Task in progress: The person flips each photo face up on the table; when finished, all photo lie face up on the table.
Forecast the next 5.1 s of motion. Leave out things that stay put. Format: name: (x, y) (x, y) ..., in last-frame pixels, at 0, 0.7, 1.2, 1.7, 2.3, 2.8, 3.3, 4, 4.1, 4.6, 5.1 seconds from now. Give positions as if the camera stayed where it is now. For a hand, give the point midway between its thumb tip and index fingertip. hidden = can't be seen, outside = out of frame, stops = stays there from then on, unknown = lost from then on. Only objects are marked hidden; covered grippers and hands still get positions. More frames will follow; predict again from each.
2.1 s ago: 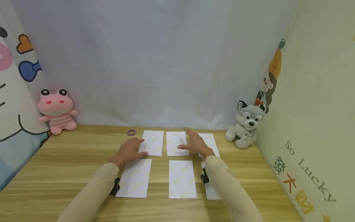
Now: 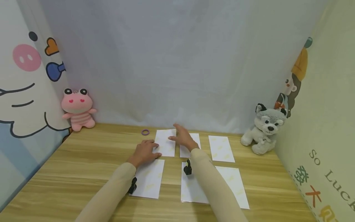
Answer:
potted plant photo: (165, 142) (165, 142) (165, 142) (166, 140) (170, 136) (170, 137) (172, 137) (171, 138) (171, 138) (170, 138) (169, 136)
left hand: (159, 147) (159, 147) (158, 147) (160, 146) (168, 143) (169, 142) (171, 140) (171, 136) (170, 135) (168, 134) (166, 132)
right hand: (170, 130) (173, 128) (173, 129) (174, 127) (177, 124) stops

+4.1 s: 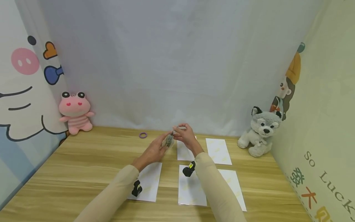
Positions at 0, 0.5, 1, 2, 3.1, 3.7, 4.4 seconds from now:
potted plant photo: (169, 141) (168, 140) (167, 138) (163, 135) (167, 142) stops
left hand: (168, 138) (166, 136) (164, 135) (157, 131) (155, 134) (157, 139) (155, 139)
right hand: (174, 126) (173, 124) (173, 127) (174, 133) (178, 133) (179, 133) (177, 131)

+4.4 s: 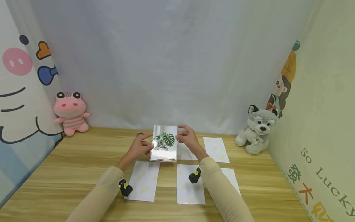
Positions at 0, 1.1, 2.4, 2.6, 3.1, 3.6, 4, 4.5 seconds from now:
potted plant photo: (164, 144) (159, 145) (155, 145) stops
left hand: (152, 138) (150, 143) (147, 144) (148, 145) (148, 146) (157, 141) (174, 148) (178, 153)
right hand: (174, 130) (169, 139) (164, 140) (165, 141) (165, 140) (180, 132) (189, 133) (188, 134)

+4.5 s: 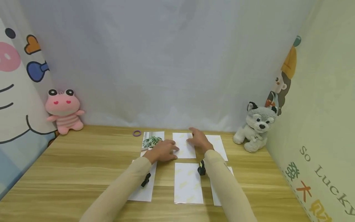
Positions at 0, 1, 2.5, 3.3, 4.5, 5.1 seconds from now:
photo of woman with pink blossoms: (184, 146) (184, 144) (184, 135) (189, 132) (184, 139) (182, 137)
left hand: (176, 151) (175, 152) (190, 148) (188, 139) (176, 130) (171, 129)
right hand: (186, 132) (187, 128) (189, 126) (192, 123) (188, 118) (190, 127)

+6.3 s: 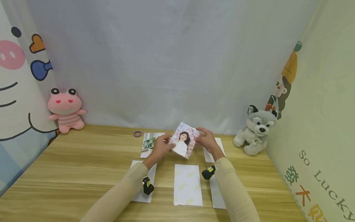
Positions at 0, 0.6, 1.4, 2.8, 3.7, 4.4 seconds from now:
left hand: (172, 138) (172, 145) (171, 151) (188, 146) (207, 156) (206, 156)
right hand: (192, 132) (190, 132) (187, 134) (209, 136) (213, 137) (215, 129)

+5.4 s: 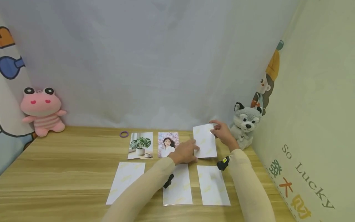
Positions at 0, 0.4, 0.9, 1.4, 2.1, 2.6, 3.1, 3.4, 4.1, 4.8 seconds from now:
dark landscape photo: (205, 141) (202, 136) (199, 137) (200, 138) (200, 135) (198, 139) (196, 138) (194, 136) (192, 134) (195, 136)
left hand: (195, 152) (196, 147) (194, 147) (199, 145) (197, 142) (190, 137) (186, 136) (182, 134) stops
right hand: (206, 125) (207, 122) (204, 123) (204, 123) (204, 121) (203, 121) (200, 120) (200, 123) (201, 129) (202, 130)

